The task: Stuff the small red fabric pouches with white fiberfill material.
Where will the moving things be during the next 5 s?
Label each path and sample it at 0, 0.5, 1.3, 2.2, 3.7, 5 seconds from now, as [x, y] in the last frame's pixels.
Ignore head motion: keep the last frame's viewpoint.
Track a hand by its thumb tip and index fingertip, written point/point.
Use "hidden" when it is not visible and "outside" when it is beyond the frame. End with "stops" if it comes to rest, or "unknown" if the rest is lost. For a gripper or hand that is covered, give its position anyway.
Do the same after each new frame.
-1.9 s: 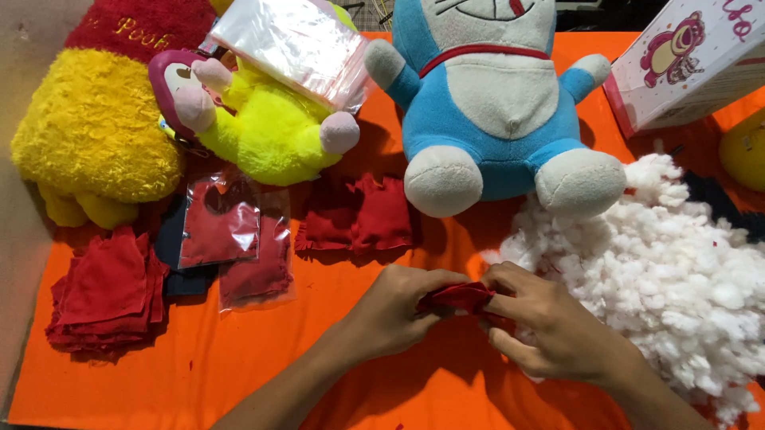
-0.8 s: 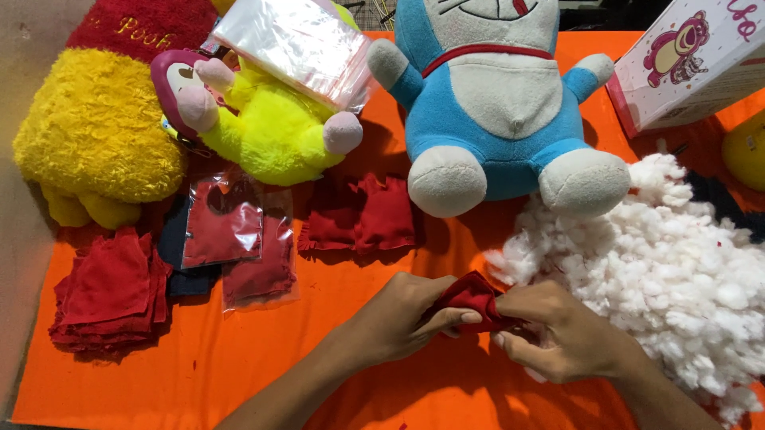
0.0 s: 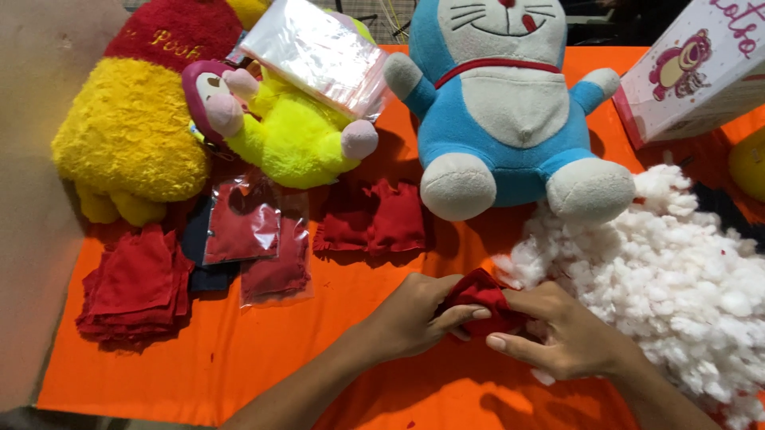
small red fabric pouch: [480, 301] [472, 292] [475, 292] [477, 293] [468, 282] [472, 296]
left hand: [483, 313]/[478, 305] [476, 297]/[471, 289] [478, 299]/[475, 288] [479, 302]/[471, 298] [466, 297]/[471, 272] [479, 312]/[486, 291]
right hand: [486, 340]/[473, 325] [502, 295]/[480, 251] [506, 285]/[488, 249] [500, 292]/[490, 239] [509, 284]/[522, 256] [492, 318]/[486, 295]

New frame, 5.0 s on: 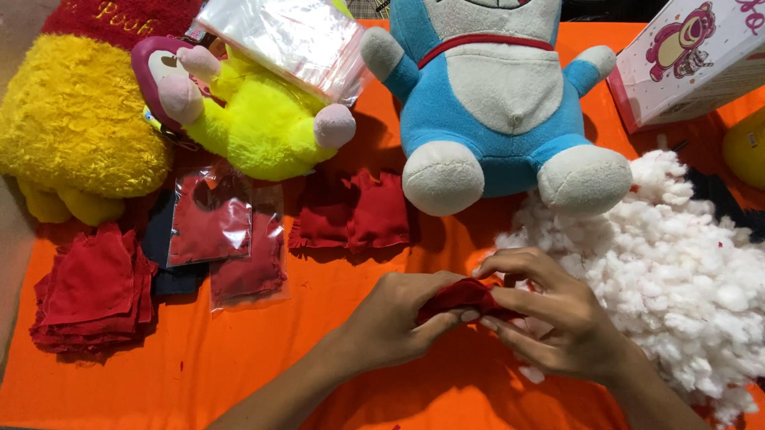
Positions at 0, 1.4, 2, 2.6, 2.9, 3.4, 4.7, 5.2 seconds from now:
left hand: [472, 316]/[480, 293] [474, 308]/[465, 300] [475, 319]/[477, 292] [470, 320]/[475, 285] [460, 309]/[471, 289] [466, 319]/[468, 289] [467, 313]/[467, 297] [473, 319]/[481, 296]
right hand: [486, 321]/[480, 298] [500, 311]/[481, 286] [488, 323]/[483, 303] [489, 312]/[485, 295] [482, 316]/[482, 300] [488, 315]/[483, 308] [488, 323]/[480, 297] [482, 329]/[477, 317]

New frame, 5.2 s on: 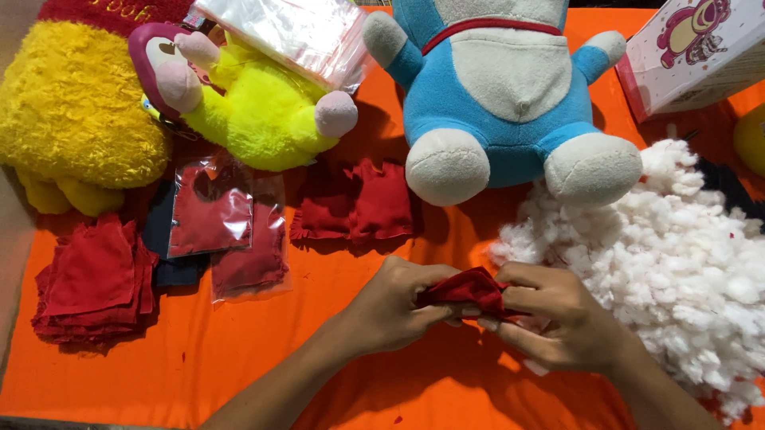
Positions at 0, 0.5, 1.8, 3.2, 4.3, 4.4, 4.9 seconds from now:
small red fabric pouch: [465, 291] [462, 292] [470, 295] [472, 291] [473, 286] [470, 296] [475, 305]
left hand: [473, 312]/[481, 290] [471, 314]/[479, 288] [451, 307]/[478, 283] [477, 299]/[469, 297] [464, 293]/[465, 290] [469, 303]/[467, 301] [475, 309]/[481, 298]
right hand: [483, 323]/[478, 311] [478, 327]/[472, 314] [490, 306]/[504, 308] [480, 336]/[482, 336] [532, 272]/[522, 261] [503, 281]/[488, 243] [494, 263]/[481, 242]

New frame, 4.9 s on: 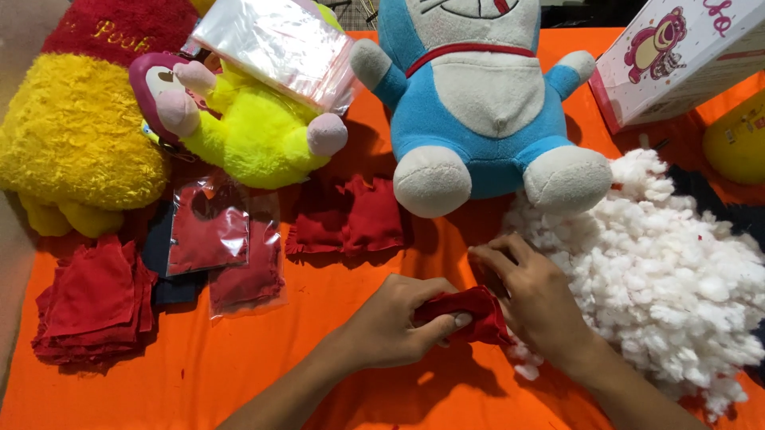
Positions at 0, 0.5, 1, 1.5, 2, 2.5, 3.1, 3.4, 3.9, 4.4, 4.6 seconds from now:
small red fabric pouch: [465, 314] [465, 313] [466, 309] [467, 303] [460, 295] [462, 289] [457, 283] [459, 290] [461, 295] stops
left hand: [465, 319]/[471, 308] [468, 318]/[470, 308] [464, 315]/[467, 307] [463, 307]/[463, 305] [460, 297]/[445, 304] [461, 292]/[455, 289] [460, 289]/[454, 289] [463, 298]/[463, 278] [468, 315]/[472, 276] [468, 309]/[470, 292] [472, 313]/[473, 293]
right hand: [484, 273]/[471, 252] [482, 289]/[475, 250] [488, 281]/[481, 268] [499, 272]/[503, 253] [511, 265]/[514, 250] [514, 269]/[511, 255] [495, 294]/[484, 276] [483, 314]/[468, 299] [479, 323]/[468, 304] [479, 316]/[467, 302] [484, 319]/[469, 308]

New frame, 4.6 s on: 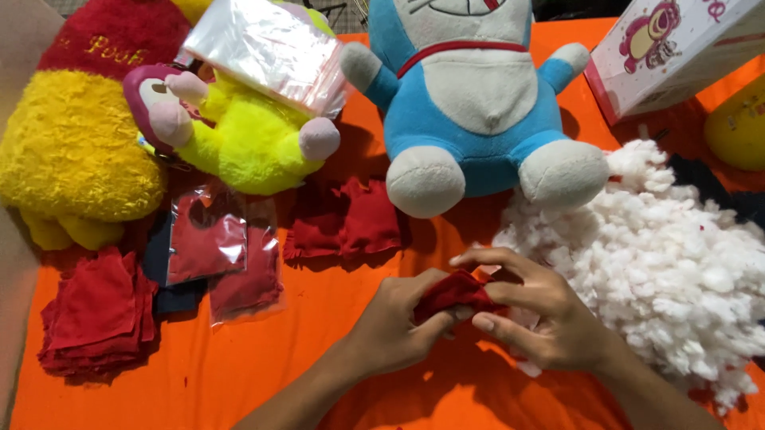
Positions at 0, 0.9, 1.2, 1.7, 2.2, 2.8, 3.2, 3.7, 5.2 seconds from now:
left hand: [467, 311]/[468, 291] [460, 308]/[460, 292] [460, 313]/[465, 281] [456, 301]/[465, 281] [454, 307]/[462, 285] [447, 314]/[454, 302] [446, 312]/[443, 311] [455, 309]/[447, 304] [456, 305]/[458, 293]
right hand: [478, 317]/[464, 307] [476, 336]/[470, 302] [466, 335]/[446, 307] [470, 310]/[462, 291] [474, 319]/[471, 292] [472, 322]/[476, 308] [473, 325]/[466, 294] [470, 326]/[465, 299] [485, 318]/[471, 245]

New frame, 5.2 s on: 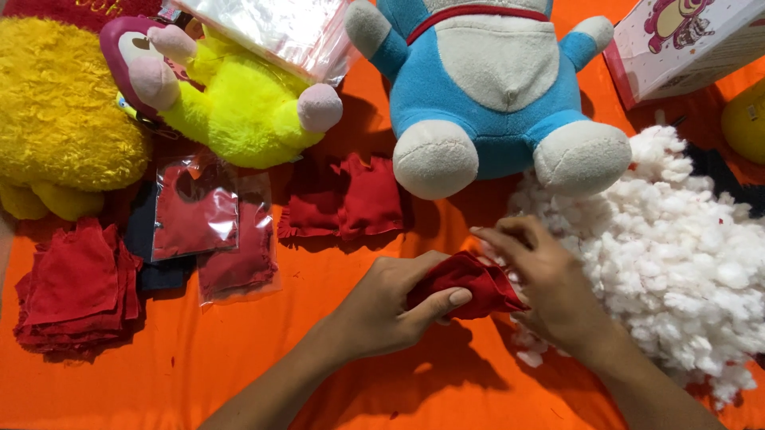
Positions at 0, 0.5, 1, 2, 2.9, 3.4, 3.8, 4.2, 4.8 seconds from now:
small red fabric pouch: [467, 287] [470, 293] [468, 290] [468, 291] [456, 272] [452, 280] stops
left hand: [465, 295]/[465, 281] [469, 300]/[469, 286] [466, 300]/[465, 287] [466, 300]/[468, 284] [453, 281]/[455, 265] [459, 296]/[463, 273] stops
right hand: [486, 306]/[477, 230] [484, 257]/[472, 227] [492, 265]/[480, 231] [490, 262]/[495, 245] [501, 270]/[494, 261] [488, 282]/[483, 269] [493, 290]/[473, 285] [490, 285]/[485, 277] [478, 302]/[466, 282]

